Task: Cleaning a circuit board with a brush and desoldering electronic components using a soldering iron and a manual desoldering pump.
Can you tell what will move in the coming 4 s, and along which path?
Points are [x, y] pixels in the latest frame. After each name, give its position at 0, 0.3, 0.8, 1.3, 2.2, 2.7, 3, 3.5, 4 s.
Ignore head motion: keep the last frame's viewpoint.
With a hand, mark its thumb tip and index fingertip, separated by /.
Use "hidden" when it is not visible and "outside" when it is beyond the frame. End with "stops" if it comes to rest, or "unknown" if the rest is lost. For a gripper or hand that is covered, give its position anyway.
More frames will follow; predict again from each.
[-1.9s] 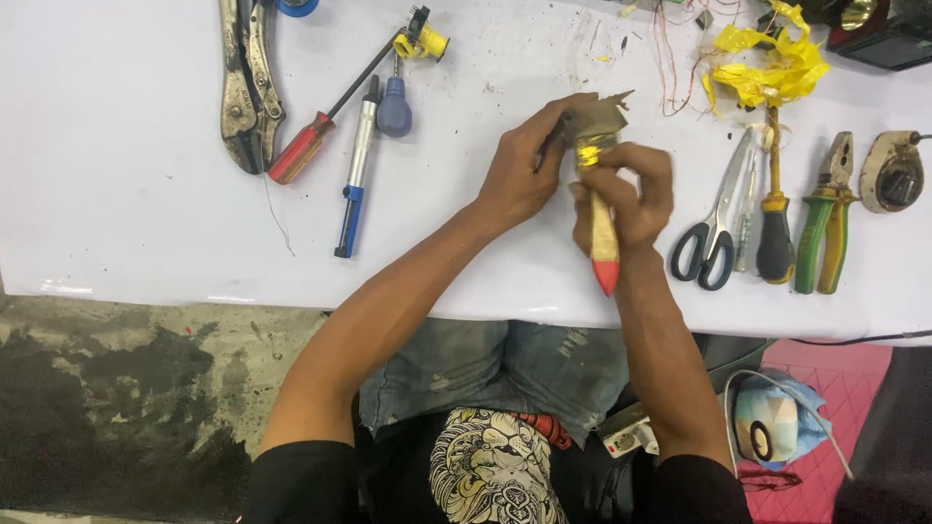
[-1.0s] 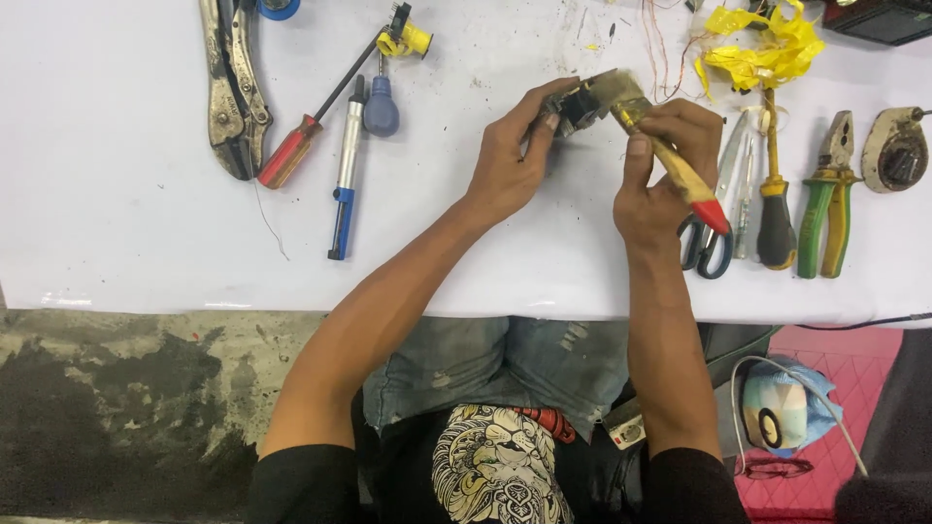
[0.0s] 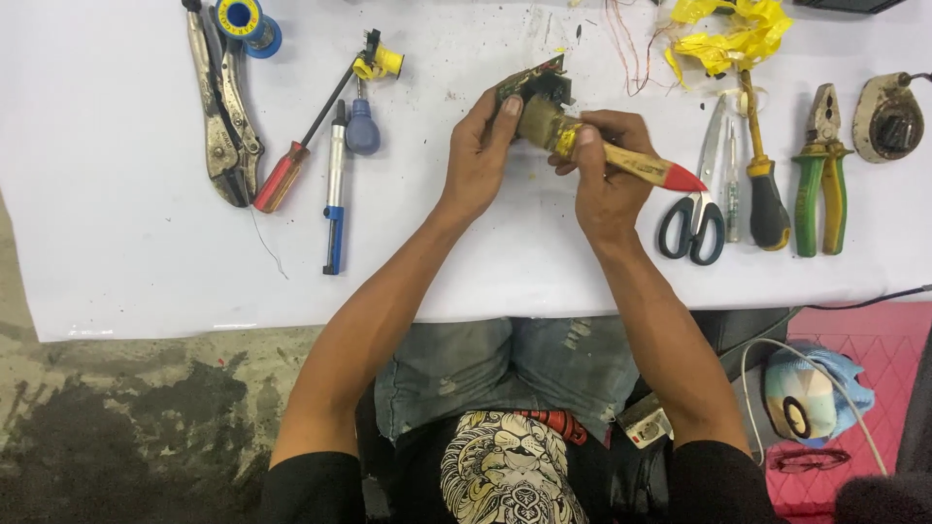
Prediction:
wooden paintbrush with red tip: [609, 151] [575, 159] [576, 166] [563, 166] [621, 144] [601, 151] [618, 145] [637, 148] [648, 153]
small green circuit board: [533, 90] [528, 87] [520, 86] [509, 84] [509, 84] [504, 83] [506, 85] [512, 106] [521, 114]
left hand: [513, 100]/[532, 98] [505, 97]/[524, 101] [497, 93]/[519, 87] [482, 87]/[501, 98] [498, 97]/[499, 73] [493, 95]/[493, 76] [496, 97]/[497, 73] [493, 112]/[502, 101] [499, 115]/[515, 104]
right hand: [587, 129]/[587, 121] [547, 136]/[552, 127] [539, 150]/[546, 141] [537, 149]/[544, 133] [601, 120]/[610, 104] [577, 128]/[581, 118] [595, 122]/[600, 112] [607, 125]/[607, 114] [625, 127]/[631, 116]

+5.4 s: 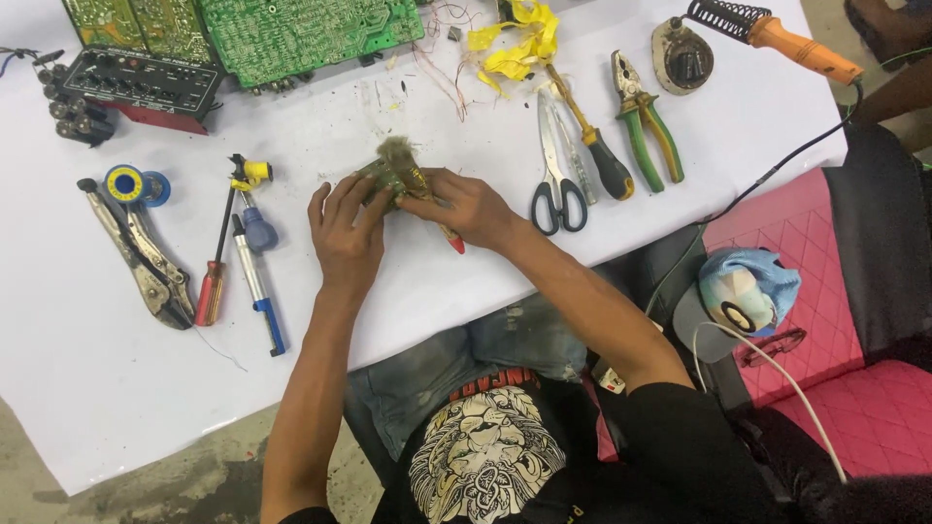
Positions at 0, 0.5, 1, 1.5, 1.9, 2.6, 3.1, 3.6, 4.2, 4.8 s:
wooden paintbrush with red tip: [422, 192] [511, 166] [641, 127] [618, 136] stops
clear tester screwdriver: [577, 163] [577, 163] [577, 163] [577, 163] [577, 163] [574, 166] [549, 190] [512, 169] [494, 192] [491, 191]
left hand: [378, 200]/[390, 189] [397, 215]/[358, 174] [398, 215]/[379, 174] [387, 213]/[368, 172] [390, 207]/[358, 168] [389, 207]/[359, 169] [393, 215]/[360, 174] [388, 210]/[353, 172] [288, 222]/[265, 213] [278, 234]/[240, 229]
right hand: [413, 205]/[396, 201] [491, 185]/[480, 149] [646, 133]/[621, 129] [642, 153]/[625, 134] [581, 179]/[594, 174] [571, 175]/[582, 175] [531, 201]/[556, 199] [501, 185]/[508, 165] [470, 191]/[492, 191] [470, 188]/[488, 189]

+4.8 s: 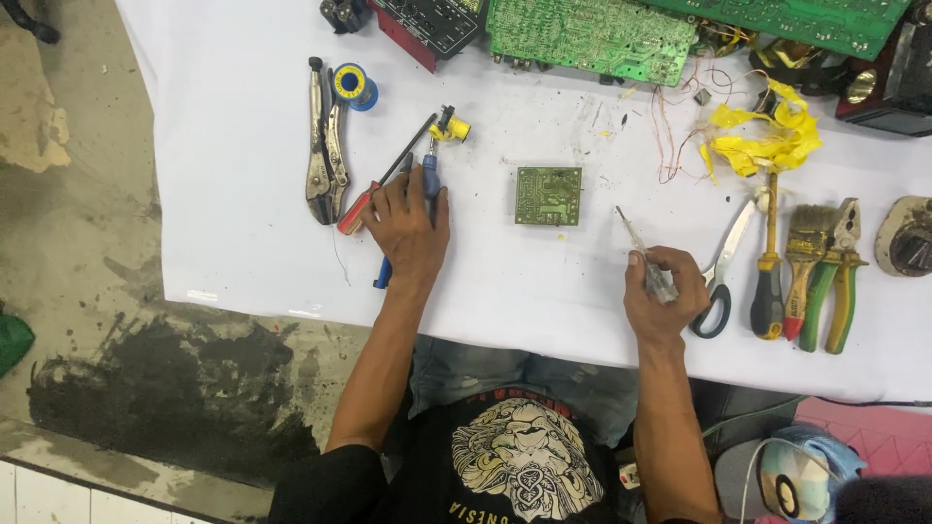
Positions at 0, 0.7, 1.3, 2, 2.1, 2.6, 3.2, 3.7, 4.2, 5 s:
small green circuit board: [548, 196] [548, 196] [548, 196] [548, 196] [548, 196] [548, 196] [548, 196] [554, 193] [554, 190] [561, 171]
clear tester screwdriver: [645, 256] [653, 256] [556, 202] [632, 229] [628, 226] [597, 228] [610, 225] [600, 214] [597, 213] [601, 194]
stubby blue screwdriver: [431, 178] [443, 201] [525, 219] [516, 233] [520, 235] [517, 218] [512, 209] [516, 211] [518, 214] [522, 195]
left hand: [441, 188]/[419, 170] [453, 209]/[429, 189] [533, 232]/[510, 201] [536, 229]/[525, 210] [538, 228]/[528, 211] [536, 213]/[529, 191] [541, 211]/[528, 192] [547, 211]/[537, 189] [541, 213]/[533, 192] [546, 199]/[539, 173]
right hand: [636, 247]/[652, 257] [644, 253]/[661, 258] [545, 212]/[541, 202] [619, 218]/[624, 216] [614, 214]/[630, 207] [594, 222]/[586, 210] [619, 218]/[594, 213] [598, 213]/[588, 201] [594, 217]/[585, 202] [596, 198]/[591, 180]

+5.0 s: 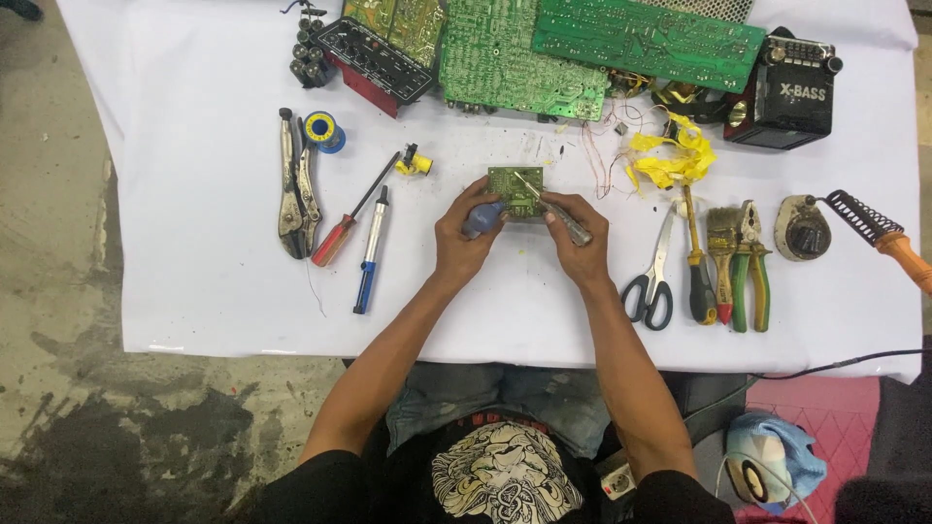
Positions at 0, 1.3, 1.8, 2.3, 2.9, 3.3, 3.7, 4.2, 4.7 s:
clear tester screwdriver: [552, 208] [572, 213] [571, 223] [577, 221] [571, 216] [566, 216] [571, 221] [528, 225] [537, 222]
stubby blue screwdriver: [484, 217] [489, 210] [486, 208] [487, 209] [489, 210] [493, 217] [499, 222] [512, 234] [521, 226]
left hand: [505, 217]/[497, 195] [511, 211]/[500, 195] [510, 207]/[497, 190] [510, 209]/[501, 190] [507, 210]/[497, 193] [511, 216]/[507, 199] [507, 216]/[509, 197] [508, 217]/[516, 206] [530, 227]/[522, 205]
right hand: [548, 210]/[542, 196] [567, 209]/[559, 202] [564, 215]/[554, 211] [572, 212]/[560, 208] [580, 213]/[565, 205] [572, 216]/[560, 207] [574, 221]/[563, 210] [512, 247]/[513, 225] [519, 240]/[522, 222]

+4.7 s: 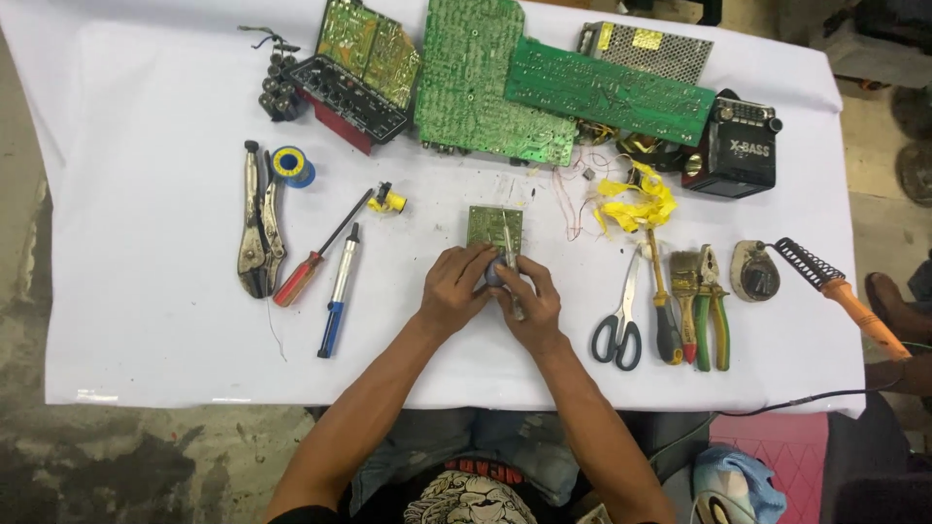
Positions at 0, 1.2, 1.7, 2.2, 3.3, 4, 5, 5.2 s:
clear tester screwdriver: [513, 266] [555, 271] [557, 269] [544, 268] [541, 259] [543, 288] [550, 273] [548, 275]
stubby blue screwdriver: [497, 271] [475, 259] [473, 258] [477, 257] [473, 257] [463, 274] [465, 257] [463, 254]
left hand: [505, 272]/[498, 250] [484, 257]/[479, 240] [482, 257]/[476, 241] [484, 255]/[479, 240] [483, 257]/[476, 240] [479, 276]/[475, 256] [478, 259]/[471, 240] [478, 258]/[469, 238]
right hand: [494, 284]/[497, 266] [548, 272]/[552, 261] [557, 269]/[557, 261] [544, 269]/[543, 266] [539, 263]/[541, 252] [543, 286]/[539, 284] [544, 273]/[546, 266] [539, 272]/[539, 266]

